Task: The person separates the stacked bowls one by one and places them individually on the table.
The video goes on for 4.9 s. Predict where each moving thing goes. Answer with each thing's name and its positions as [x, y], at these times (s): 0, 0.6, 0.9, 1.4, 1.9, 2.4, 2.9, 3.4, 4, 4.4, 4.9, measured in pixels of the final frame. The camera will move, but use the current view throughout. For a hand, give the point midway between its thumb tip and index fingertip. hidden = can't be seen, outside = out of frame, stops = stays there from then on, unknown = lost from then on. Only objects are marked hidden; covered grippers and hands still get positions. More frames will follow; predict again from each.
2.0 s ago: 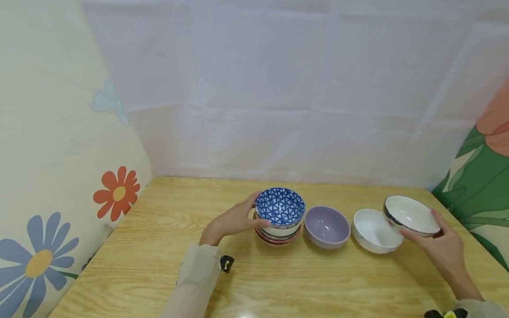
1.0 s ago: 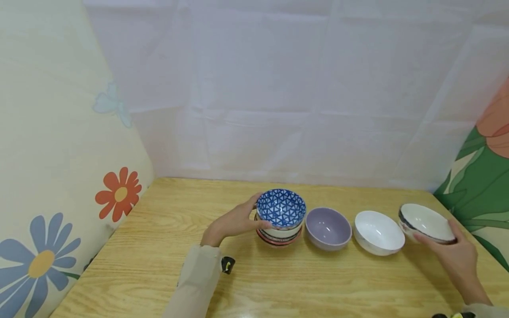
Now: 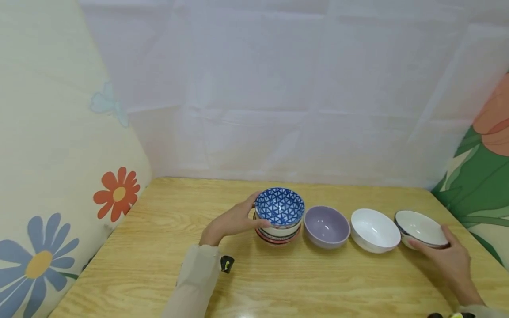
right hand: [422, 231] [423, 230] [423, 230] [421, 233] [418, 234] [419, 232] [424, 220] [407, 214] [383, 210] [369, 208] [355, 204]

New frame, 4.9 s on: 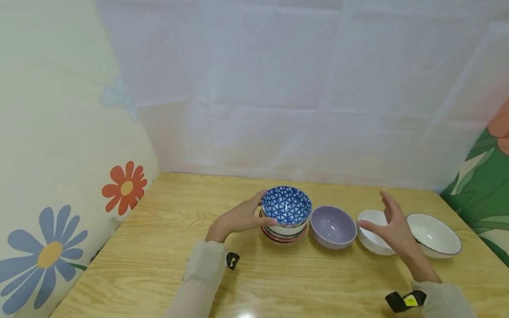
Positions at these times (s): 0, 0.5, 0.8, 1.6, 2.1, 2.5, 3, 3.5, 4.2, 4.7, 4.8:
blue triangle-patterned bowl: [286, 207] [286, 207] [286, 207] [286, 207] [286, 207] [286, 207] [287, 207] [287, 207] [303, 202] [309, 209] [310, 211]
right hand: [362, 205] [348, 201] [336, 202] [314, 203] [301, 205] [292, 207] [286, 207] [285, 207] [300, 203] [306, 209] [308, 211]

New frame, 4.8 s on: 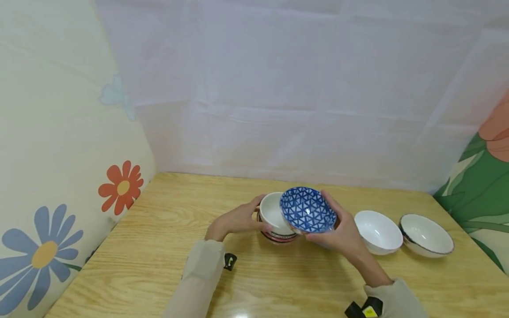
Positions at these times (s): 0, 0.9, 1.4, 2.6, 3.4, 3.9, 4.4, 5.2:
blue triangle-patterned bowl: [308, 211] [312, 233] [303, 248] [278, 275] stops
right hand: [305, 211] [310, 234] [303, 250] [277, 272] [277, 273] [279, 274] [288, 260] [285, 218]

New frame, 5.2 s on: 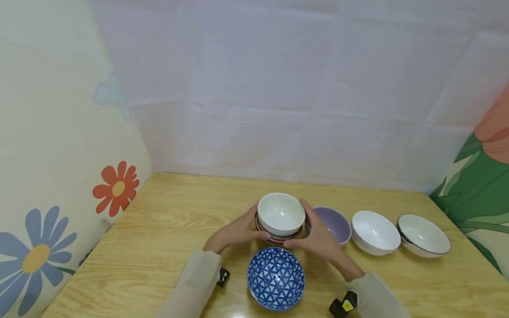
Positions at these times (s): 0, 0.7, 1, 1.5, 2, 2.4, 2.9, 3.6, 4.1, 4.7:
plain cream bowl: [281, 215] [279, 214] [278, 214] [281, 212] [288, 210] [298, 212] [310, 220] [328, 241] [337, 255] [339, 270]
right hand: [283, 219] [273, 214] [275, 213] [278, 211] [285, 208] [296, 212] [308, 219] [326, 241] [335, 255] [337, 269]

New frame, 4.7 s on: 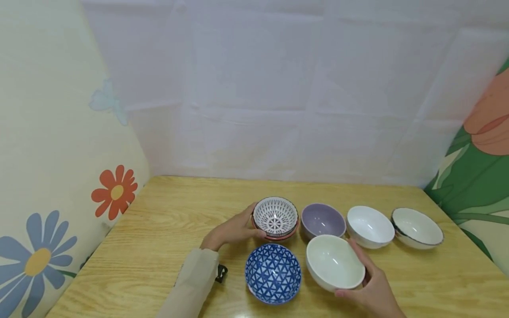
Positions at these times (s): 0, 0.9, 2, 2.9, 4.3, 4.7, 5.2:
right hand: [333, 263] [330, 271] [335, 252] [311, 213] [276, 213] [273, 216] [271, 217]

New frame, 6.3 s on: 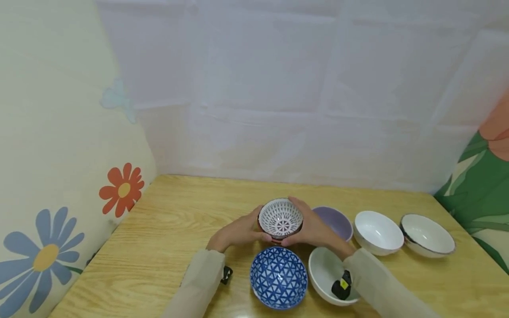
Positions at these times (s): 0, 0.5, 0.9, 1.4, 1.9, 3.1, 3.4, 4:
black-and-white patterned bowl: [281, 218] [282, 218] [290, 208] [302, 199] [322, 201] [367, 231] [380, 242] [395, 257]
right hand: [276, 218] [277, 217] [285, 208] [299, 200] [319, 202] [364, 231] [377, 243] [393, 256]

